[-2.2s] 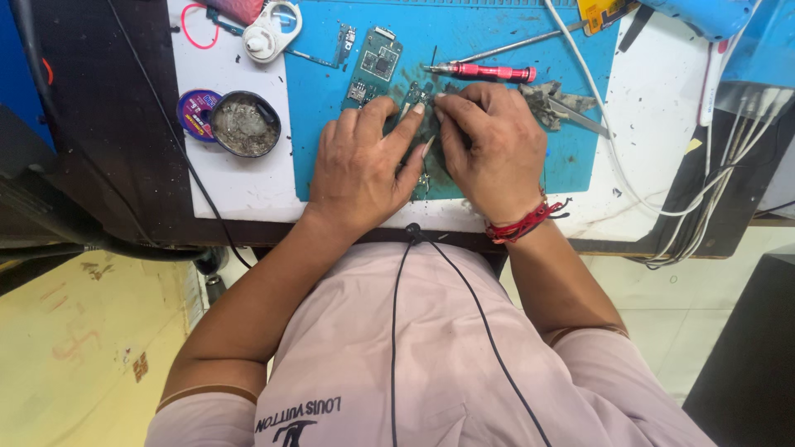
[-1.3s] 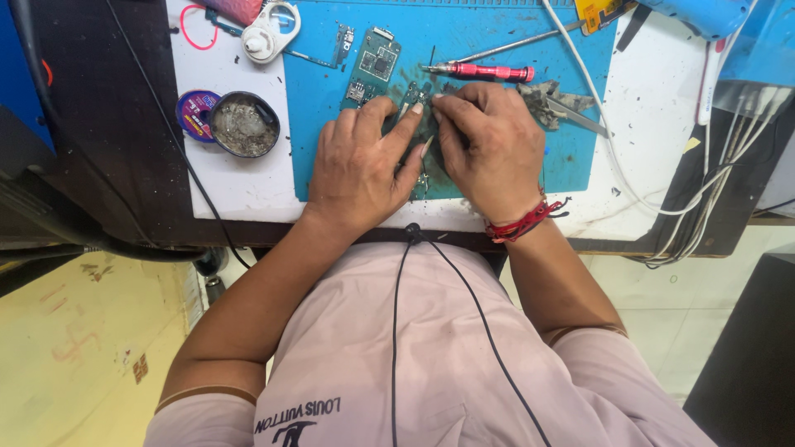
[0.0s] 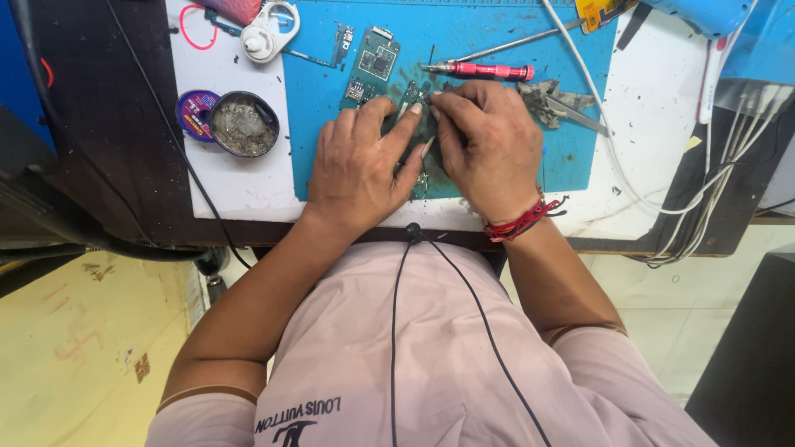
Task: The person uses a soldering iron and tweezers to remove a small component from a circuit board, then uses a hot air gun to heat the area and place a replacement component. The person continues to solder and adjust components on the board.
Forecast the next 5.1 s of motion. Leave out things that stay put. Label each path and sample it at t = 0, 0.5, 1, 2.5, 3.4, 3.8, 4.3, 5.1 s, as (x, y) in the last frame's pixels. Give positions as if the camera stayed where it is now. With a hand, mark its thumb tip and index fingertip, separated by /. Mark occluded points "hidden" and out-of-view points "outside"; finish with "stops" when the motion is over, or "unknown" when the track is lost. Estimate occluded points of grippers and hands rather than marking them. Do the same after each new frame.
soldering iron with dark grey handle: hidden hidden hidden hidden (460, 185) (667, 159) (657, 157) (505, 176)
right hand: (439, 114)/(435, 98) (439, 113)/(437, 99) (437, 113)/(435, 97) (454, 180)/(460, 176) (437, 202)/(473, 184) (671, 131)/(670, 111) (637, 116)/(640, 108) (467, 148)/(485, 144)

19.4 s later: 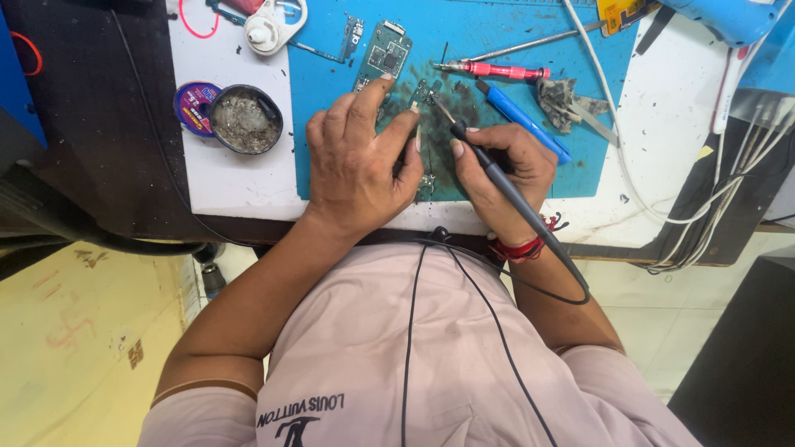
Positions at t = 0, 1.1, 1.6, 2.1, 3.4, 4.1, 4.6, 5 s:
soldering iron with dark grey handle: (493, 171) (498, 175) (498, 177) (499, 175) (510, 175) (500, 193) (494, 194) (494, 194)
narrow dark green circuit board: (412, 110) (412, 110) (412, 110) (412, 110) (390, 106) (390, 86) stops
wide green circuit board with square chip: (383, 61) (383, 61) (383, 61) (383, 61) (382, 47) (402, 15) stops
left hand: (414, 144)/(411, 112) (413, 145)/(412, 113) (414, 146)/(411, 115) (413, 144)/(410, 114) (394, 146)/(411, 100) (412, 154)/(412, 109) stops
right hand: (460, 141)/(472, 138) (464, 144)/(478, 144) (463, 145)/(478, 144) (465, 146)/(480, 145) (471, 143)/(487, 135) (461, 168)/(473, 162) stops

